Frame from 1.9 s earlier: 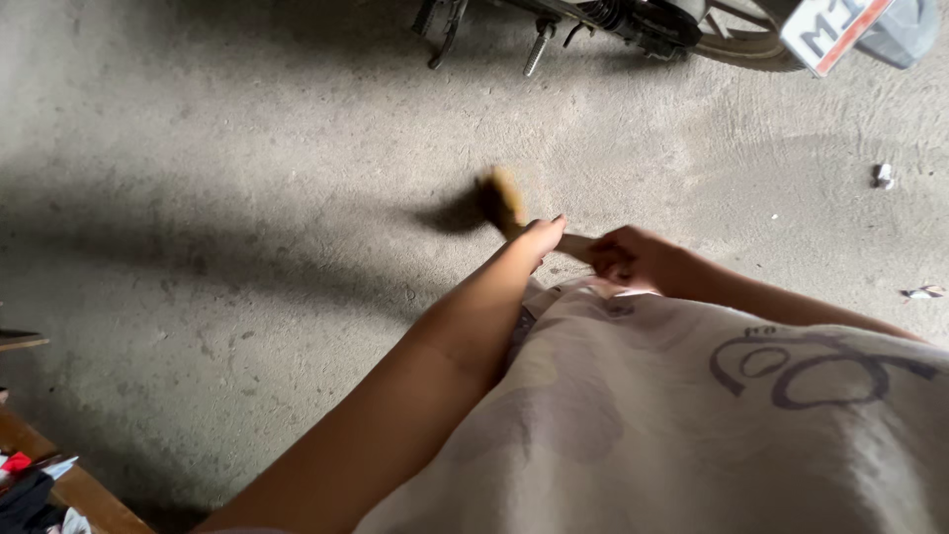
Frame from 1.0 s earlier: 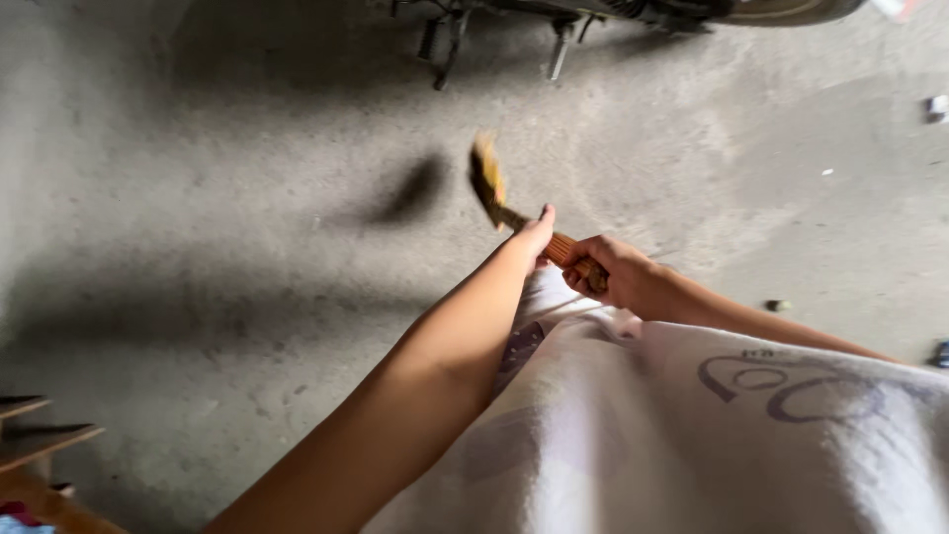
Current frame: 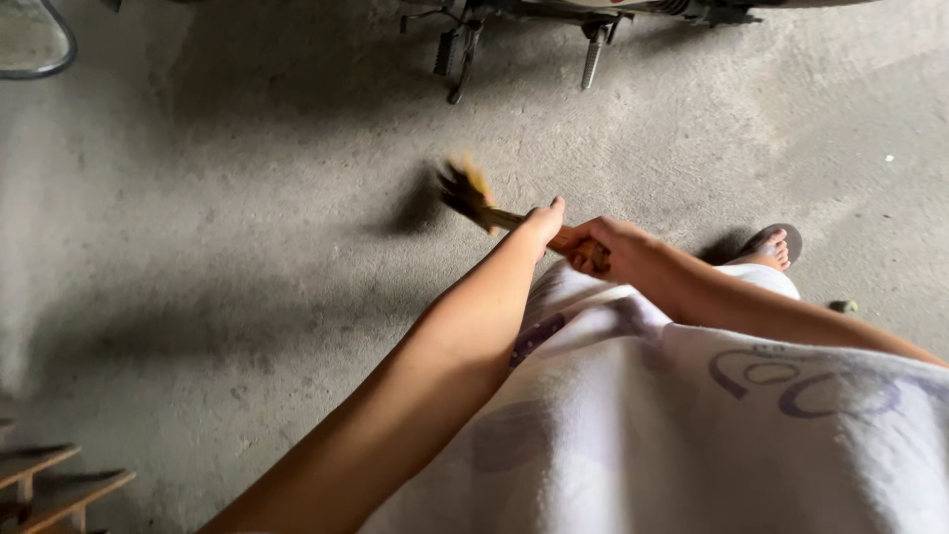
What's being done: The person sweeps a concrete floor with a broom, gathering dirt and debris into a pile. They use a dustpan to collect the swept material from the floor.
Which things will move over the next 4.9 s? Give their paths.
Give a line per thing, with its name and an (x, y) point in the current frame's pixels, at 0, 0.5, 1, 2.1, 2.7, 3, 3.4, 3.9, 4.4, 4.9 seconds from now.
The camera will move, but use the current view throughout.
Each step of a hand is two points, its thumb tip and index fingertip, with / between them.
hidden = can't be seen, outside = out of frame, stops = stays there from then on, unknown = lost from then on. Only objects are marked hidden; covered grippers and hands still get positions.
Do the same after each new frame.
yellow grass broom: (501, 220) (879, 76) (578, 188) (770, 207) (785, 266) (639, 440) (920, 346) (615, 520) (814, 271) (532, 405)
left hand: (560, 196)/(558, 216) (597, 191)/(584, 212) (611, 166)/(608, 190) (742, 178)/(733, 210) (680, 321)/(678, 339) (655, 392)/(650, 396) (647, 417)/(651, 431) (622, 393)/(624, 410) (603, 410)/(600, 419) (552, 356)/(558, 364)
right hand: (579, 234)/(583, 242) (840, 148)/(862, 148) (648, 186)/(647, 197) (900, 209)/(887, 218) (810, 326)/(835, 335) (741, 421)/(748, 436) (924, 384)/(913, 389) (700, 507)/(714, 528) (806, 310)/(824, 319) (595, 368)/(603, 383)

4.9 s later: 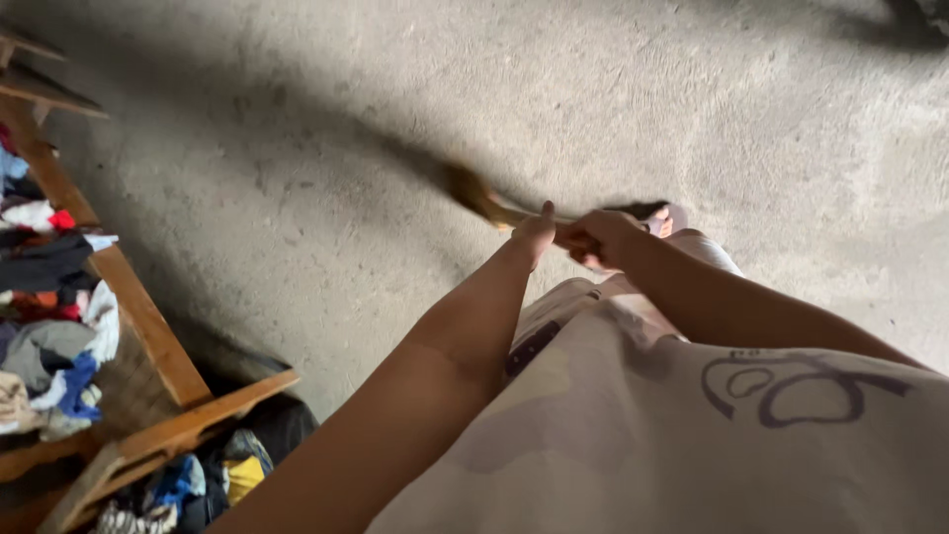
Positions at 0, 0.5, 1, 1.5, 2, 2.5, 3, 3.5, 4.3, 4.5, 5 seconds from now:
yellow grass broom: (507, 217) (924, 144) (551, 1) (920, 134) (825, 26) outside outside outside outside outside (905, 346)
small round green fruit: (790, 363) (790, 363) (790, 363) (790, 363) (790, 363) (790, 363) (790, 363) (790, 363) (905, 409) (939, 422) outside
left hand: (549, 202)/(544, 223) (601, 110)/(586, 147) (603, 35)/(591, 80) (690, 16)/(663, 45) (862, 98)/(815, 114) outside/(903, 198) outside outside outside outside outside
right hand: (582, 222)/(580, 237) (859, 170)/(854, 173) (600, 44)/(609, 53) (859, 168)/(865, 162) (847, 149)/(828, 154) outside outside/(939, 399) outside (930, 354)/(921, 358) outside (922, 337)/(911, 330)

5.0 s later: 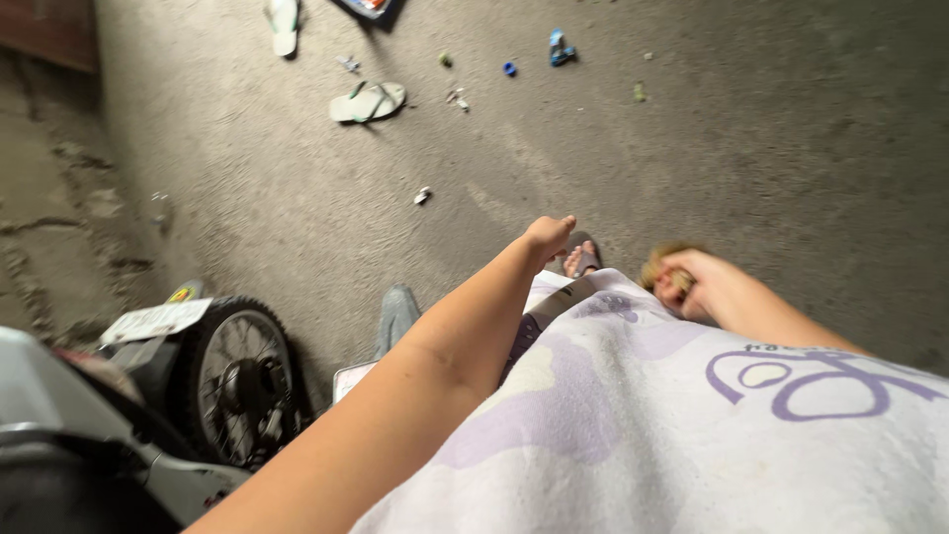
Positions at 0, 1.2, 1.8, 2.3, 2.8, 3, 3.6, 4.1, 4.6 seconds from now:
yellow grass broom: (670, 264) (612, 115) (717, 182) (843, 134) (768, 77) (763, 6) outside outside outside
crumpled blue wrapper: (560, 50) (490, 18) (357, 45) stops
blue bottle cap: (509, 68) (489, 35) (484, 47) stops
left hand: (574, 219)/(566, 235) (575, 202)/(570, 218) (583, 184)/(575, 202) (653, 152)/(644, 169) (730, 110)/(718, 133) (773, 83)/(756, 115) (787, 25)/(770, 50) outside outside
right hand: (655, 267)/(659, 273) (667, 202)/(670, 204) (710, 217)/(718, 217) (813, 219)/(823, 220) (802, 134)/(810, 136) (856, 93)/(853, 94) (936, 123)/(944, 127) outside outside

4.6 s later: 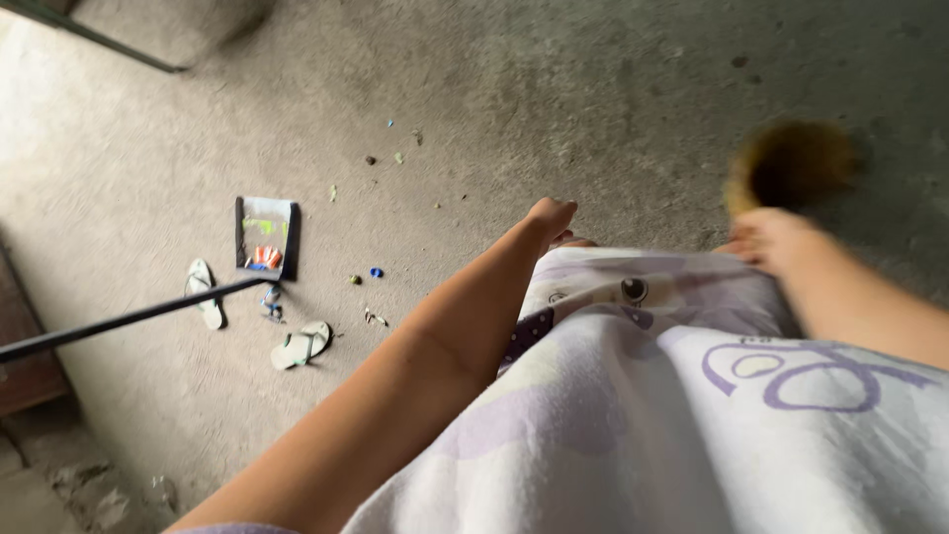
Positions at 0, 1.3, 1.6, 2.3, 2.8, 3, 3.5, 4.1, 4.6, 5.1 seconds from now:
yellow grass broom: (746, 190) (837, 51) outside outside outside outside outside outside outside outside
left hand: (571, 208)/(568, 228) (792, 85)/(779, 106) (797, 59)/(784, 85) (658, 18)/(661, 41) outside/(619, 5) outside/(605, 18) outside outside outside outside
right hand: (732, 228)/(739, 231) (875, 91)/(874, 102) (945, 32)/(933, 45) outside outside outside outside outside outside outside

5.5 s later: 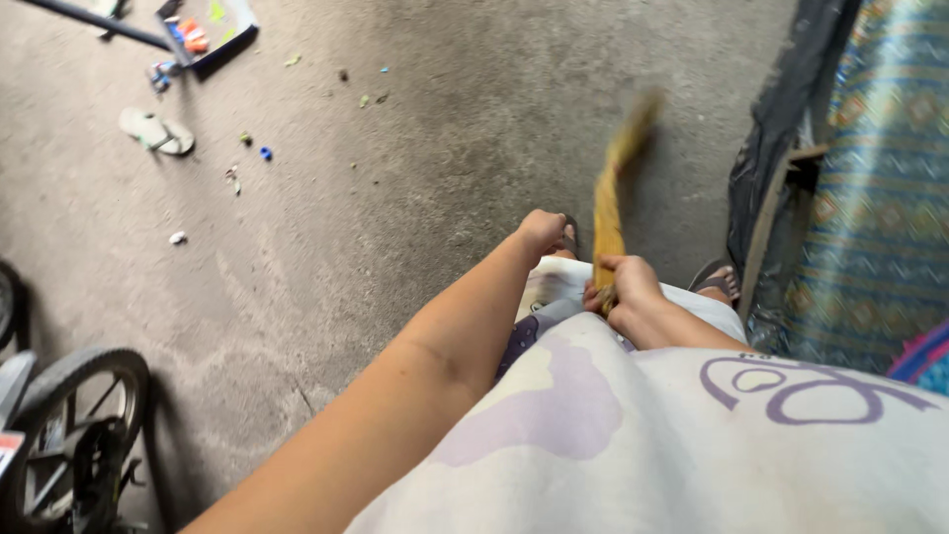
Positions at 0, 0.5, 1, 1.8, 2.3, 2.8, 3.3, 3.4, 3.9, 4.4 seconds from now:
yellow grass broom: (608, 200) (664, 216) (570, 85) (641, 29) outside outside outside outside outside outside
left hand: (561, 221)/(567, 231) (555, 208)/(559, 222) (541, 185)/(545, 198) (660, 78)/(665, 91) (695, 24)/(698, 39) outside/(691, 1) outside outside outside outside
right hand: (605, 255)/(599, 270) (685, 198)/(691, 202) (643, 156)/(653, 146) (756, 76)/(722, 69) (872, 39)/(883, 29) outside outside outside outside outside

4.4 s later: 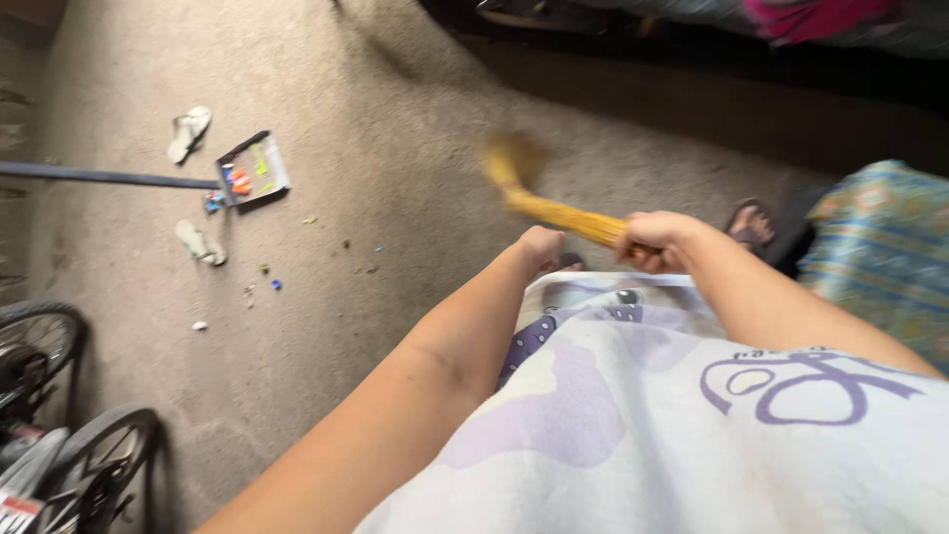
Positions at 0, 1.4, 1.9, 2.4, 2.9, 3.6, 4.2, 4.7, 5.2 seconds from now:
yellow grass broom: (541, 209) (913, 130) (820, 124) (665, 130) (542, 137) (503, 154) (706, 220) (496, 154) (767, 163)
left hand: (562, 233)/(562, 247) (813, 138)/(795, 156) (778, 137)/(773, 156) (563, 192)/(569, 202) (510, 204)/(520, 216) (515, 211)/(525, 218) (531, 222)/(542, 225) (537, 220)/(546, 212) (583, 157)/(591, 147)
right hand: (618, 261)/(612, 239) (906, 169)/(921, 161) (910, 184)/(903, 194) (668, 163)/(679, 161) (623, 215)/(626, 216) (557, 189)/(564, 188) (702, 239)/(708, 241) (592, 199)/(596, 196) (802, 174)/(797, 188)

